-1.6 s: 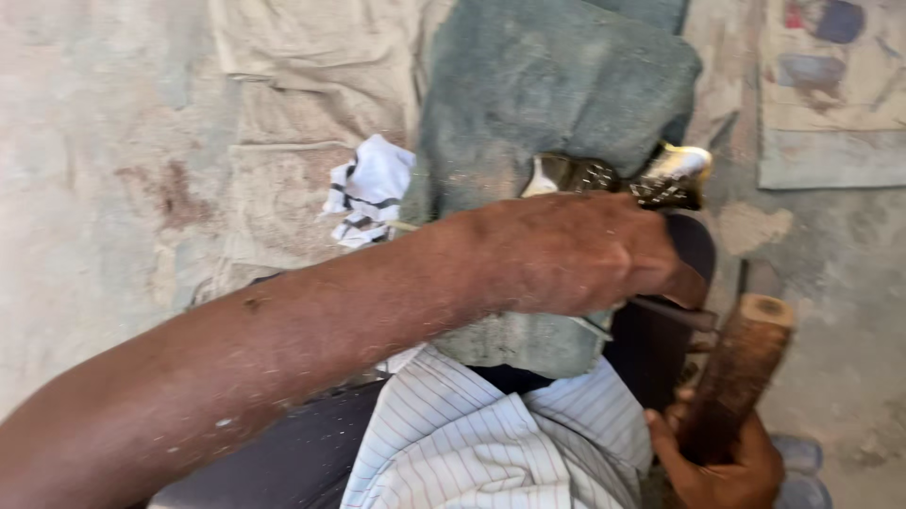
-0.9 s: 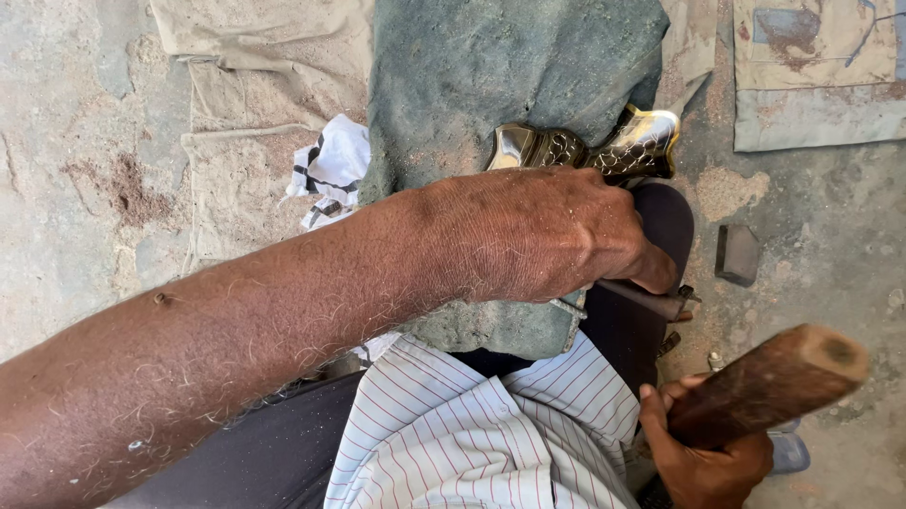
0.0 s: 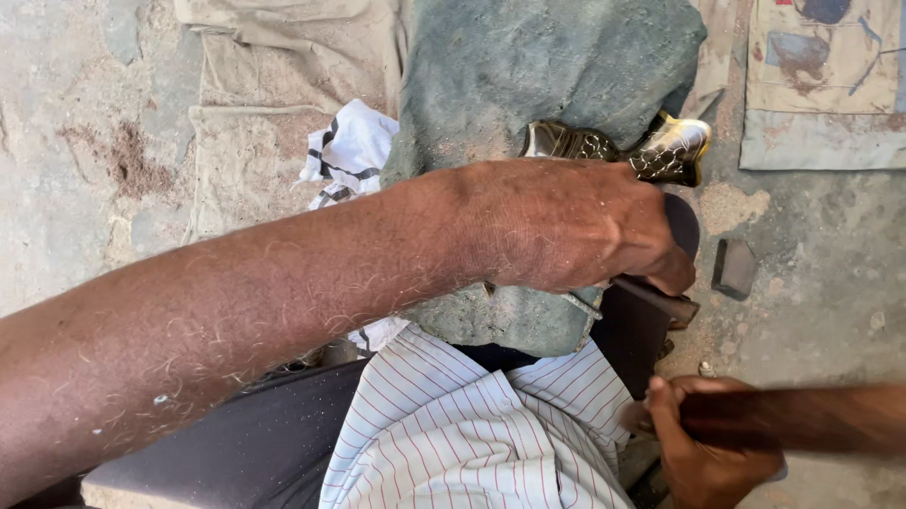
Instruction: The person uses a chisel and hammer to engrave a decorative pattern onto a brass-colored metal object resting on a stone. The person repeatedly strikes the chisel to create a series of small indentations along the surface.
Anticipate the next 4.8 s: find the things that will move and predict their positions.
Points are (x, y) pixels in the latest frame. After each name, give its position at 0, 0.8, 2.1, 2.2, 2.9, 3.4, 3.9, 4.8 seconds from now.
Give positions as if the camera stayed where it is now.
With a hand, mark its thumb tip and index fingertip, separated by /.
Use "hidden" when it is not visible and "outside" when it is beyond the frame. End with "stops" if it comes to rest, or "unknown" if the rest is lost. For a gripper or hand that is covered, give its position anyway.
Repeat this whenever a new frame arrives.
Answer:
wooden mallet stick: (786, 420) (773, 398) (775, 429) (776, 422) (860, 291) (884, 102) (806, 84) (694, 202)
metal chisel: (646, 294) (623, 285) (382, 143) (382, 172) (614, 185) (606, 189) (582, 178) (570, 127)
engraved brass vase: (602, 153) (602, 153) (602, 153) (602, 153) (602, 153) (602, 153) (602, 153) (629, 179)
left hand: (642, 256)/(679, 274) (625, 243)/(650, 263) (400, 165)/(386, 133) (408, 198)/(395, 176) (607, 220)/(630, 156) (600, 222)/(612, 174) (591, 220)/(576, 158) (593, 160)/(567, 122)
right hand: (660, 379)/(677, 388) (661, 368)/(693, 365) (692, 392)/(727, 381) (690, 387)/(721, 378) (760, 312)/(791, 285) (816, 243)/(824, 226) (819, 221)/(833, 205) (649, 211)/(667, 185)

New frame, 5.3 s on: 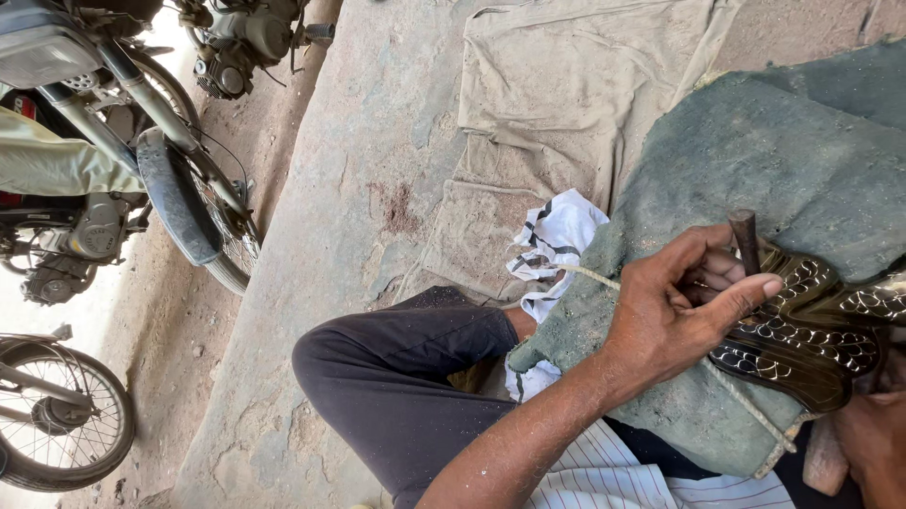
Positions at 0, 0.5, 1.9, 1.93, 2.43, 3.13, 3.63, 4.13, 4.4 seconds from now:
wooden mallet stick: (847, 403) (852, 401) (848, 425) (853, 423) (863, 420) (866, 419) outside outside outside
metal chisel: (747, 254) (753, 259) (780, 279) (787, 287) (874, 328) (863, 350) (817, 348) (828, 360) (870, 368)
engraved brass vase: (800, 322) (806, 325) (811, 328) (811, 332) (826, 325) (817, 320) (861, 330) stops
left hand: (770, 291)/(748, 248) (778, 296)/(756, 259) (795, 310)/(781, 279) (797, 317)/(783, 282) (864, 367)/(873, 310) (863, 388)/(863, 334) (846, 386)/(817, 324) (849, 402)/(824, 337) (875, 408)/(865, 350)
right hand: (795, 347)/(833, 327) (806, 351)/(834, 337) (870, 363)/(880, 333) (870, 366)/(880, 332) (856, 367)/(874, 342) (856, 363)/(875, 341) outside outside outside

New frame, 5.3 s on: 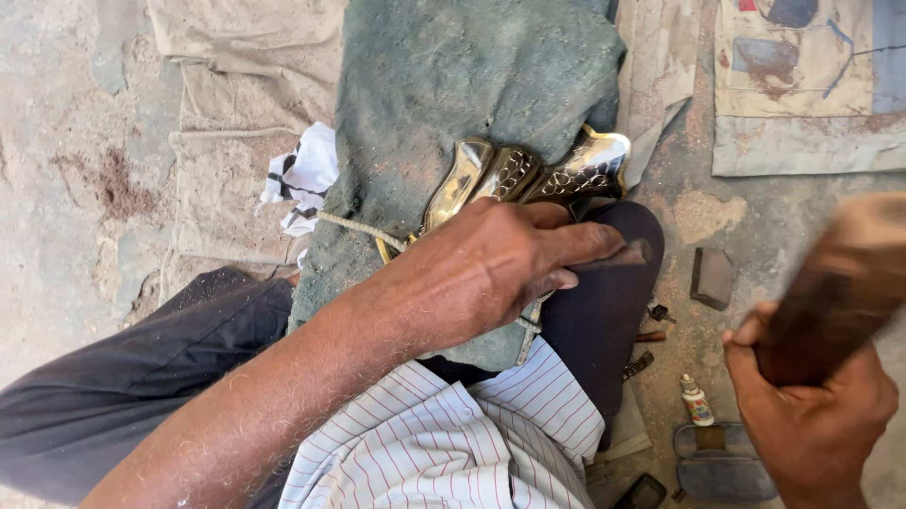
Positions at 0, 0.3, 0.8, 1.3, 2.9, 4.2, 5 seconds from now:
wooden mallet stick: (832, 294) (770, 299) (818, 204) (734, 152) (700, 163) (732, 115) (740, 243)
metal chisel: (602, 260) (586, 240) (517, 239) (514, 249) (510, 229) (578, 184) (629, 207)
left hand: (582, 283)/(624, 238) (576, 271)/(599, 225) (537, 271)/(508, 210) (534, 276)/(506, 228) (546, 246)/(504, 242) (584, 223)/(565, 170) (608, 244)/(628, 195)
right hand: (735, 335)/(761, 315) (704, 343)/(724, 320) (857, 288)/(841, 268) (840, 241)/(828, 211) (875, 220)/(830, 190) (810, 184)/(780, 160) (759, 315)/(766, 285)

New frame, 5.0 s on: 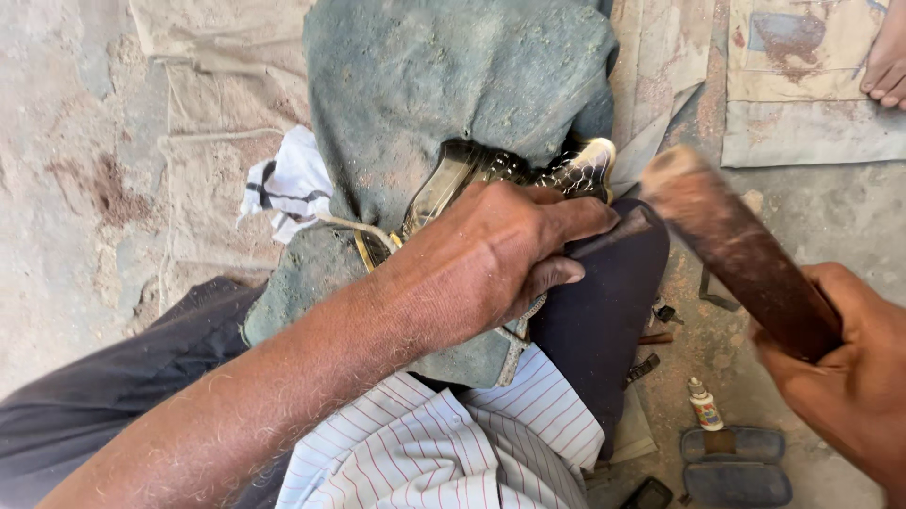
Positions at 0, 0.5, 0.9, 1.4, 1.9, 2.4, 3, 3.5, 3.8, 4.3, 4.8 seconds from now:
wooden mallet stick: (743, 257) (766, 314) (741, 378) (797, 338) (753, 148) (840, 86) (842, 185) (748, 294) (707, 338) (694, 389) (807, 282)
metal chisel: (602, 238) (598, 273) (602, 307) (583, 202) (535, 200) (572, 195) (607, 211) (631, 258) (627, 284) (613, 331) (528, 216)
left hand: (578, 279)/(602, 223) (556, 266)/(605, 256) (563, 290)/(596, 300) (582, 235)/(616, 178) (552, 244)/(526, 201) (578, 242)/(565, 187) (597, 243)/(608, 196) (601, 280)/(648, 246) (603, 304)/(610, 277) (595, 306)/(659, 312) (534, 265)/(526, 206)
right hand: (761, 338)/(771, 305) (691, 357)/(712, 339) (664, 360)/(691, 355) (679, 341)/(708, 332) (810, 223)/(800, 187) (778, 197)/(775, 154) (768, 295)/(772, 248) (700, 347)/(716, 330) (673, 351)/(690, 351) (680, 354)/(703, 362) (694, 342)/(720, 315)

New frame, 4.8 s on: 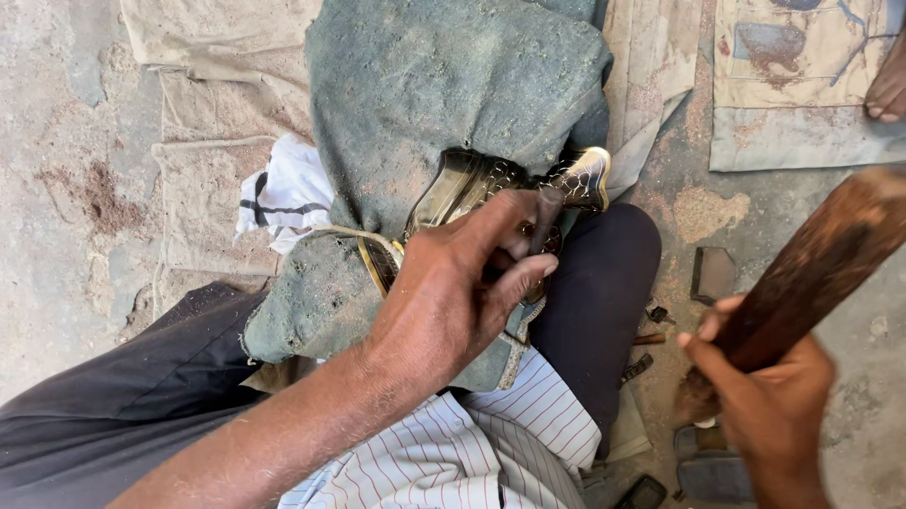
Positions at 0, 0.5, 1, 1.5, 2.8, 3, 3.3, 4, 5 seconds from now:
wooden mallet stick: (800, 283) (751, 190) (709, 210) (706, 168) (620, 315) (620, 315) (737, 276) (683, 197) (647, 127)
metal chisel: (542, 226) (554, 243) (525, 258) (524, 250) (544, 228) (544, 220) (557, 229) (517, 233) (496, 224)
left hand: (549, 273)/(540, 216) (557, 275)/(546, 222) (544, 277)/(506, 265) (550, 275)/(502, 273) (532, 266)/(543, 217) (529, 262)/(541, 204) (543, 264)/(573, 208) (528, 262)/(520, 203) (524, 256)/(493, 213)
right hand: (694, 342)/(719, 315) (822, 251)/(791, 226) (816, 230)/(788, 201) (822, 242)/(805, 206) (584, 334)/(597, 312) (585, 331)/(597, 309) (669, 333)/(700, 283) (722, 255)/(744, 209) (751, 195)/(771, 166)

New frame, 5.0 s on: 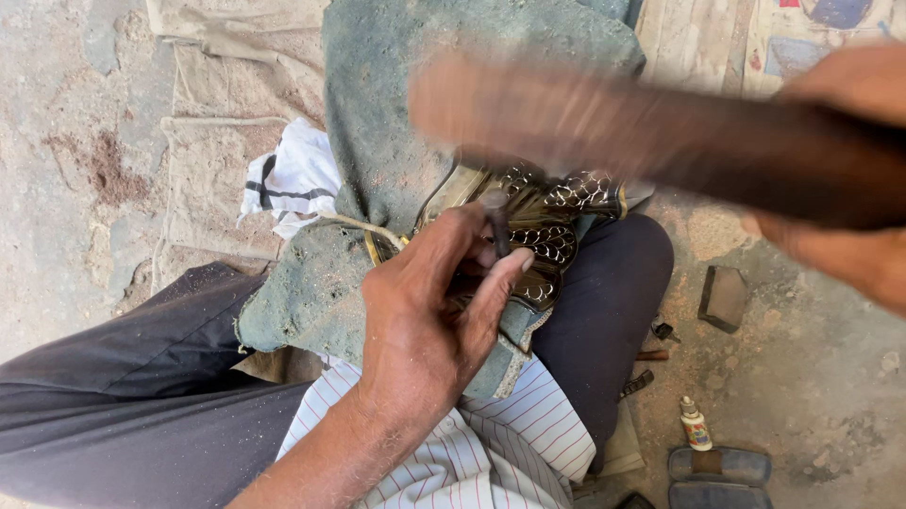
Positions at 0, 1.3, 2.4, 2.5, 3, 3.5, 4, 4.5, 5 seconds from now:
wooden mallet stick: (665, 139) (742, 284) (832, 123) (706, 203) (716, 106) (690, 170) (719, 258) (771, 353) (707, 380)
metal chisel: (500, 230) (614, 251) (547, 217) (543, 220) (515, 212) (556, 211) (604, 241) (619, 282) (621, 300)
left hand: (526, 266)/(497, 219) (578, 227)/(637, 220) (543, 253)/(544, 203) (543, 255)/(535, 209) (542, 252)/(500, 226) (566, 246)/(557, 199) (581, 276)/(607, 228) (602, 277)/(656, 262) (602, 301)/(656, 277)
right hand: (769, 218)/(792, 190) (663, 345)/(681, 322) (782, 221)/(801, 172) (785, 227)/(804, 178) (792, 220)/(809, 179) (769, 231)/(782, 196) (716, 311)/(736, 293) (654, 364)/(678, 355) (612, 423)/(639, 403)

